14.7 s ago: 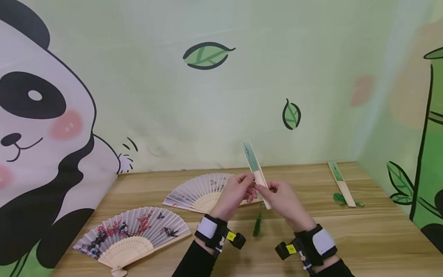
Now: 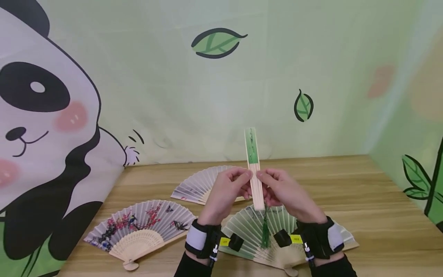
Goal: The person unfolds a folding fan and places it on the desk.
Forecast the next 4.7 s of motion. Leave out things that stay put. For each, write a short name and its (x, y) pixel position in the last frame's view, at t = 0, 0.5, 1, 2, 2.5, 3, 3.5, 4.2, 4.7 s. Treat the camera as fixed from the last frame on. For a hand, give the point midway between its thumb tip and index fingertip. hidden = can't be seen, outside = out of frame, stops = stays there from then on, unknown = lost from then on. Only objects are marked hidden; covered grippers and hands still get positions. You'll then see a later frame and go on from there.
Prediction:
bright green folding fan: (254, 168) (251, 169) (253, 170) (253, 165) (254, 164) (253, 162) (256, 156) (257, 155) (258, 152)
right hand: (250, 176) (246, 177) (249, 176) (249, 175) (253, 175) (256, 172) (266, 168) (267, 165) (269, 164)

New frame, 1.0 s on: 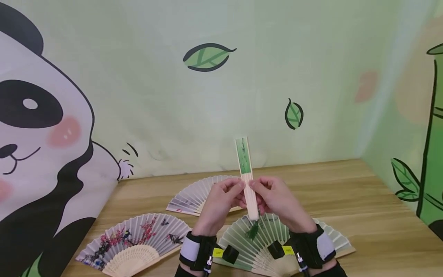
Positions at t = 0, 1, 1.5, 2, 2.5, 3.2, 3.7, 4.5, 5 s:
bright green folding fan: (247, 177) (248, 172) (248, 171) (247, 169) (250, 163) (251, 162) (252, 160) (253, 156) (253, 152)
left hand: (242, 180) (243, 182) (243, 181) (241, 179) (241, 180) (239, 178) (236, 178) (234, 174) (232, 171)
right hand: (244, 183) (244, 182) (247, 182) (250, 179) (260, 175) (261, 172) (263, 171) (266, 170) (267, 168)

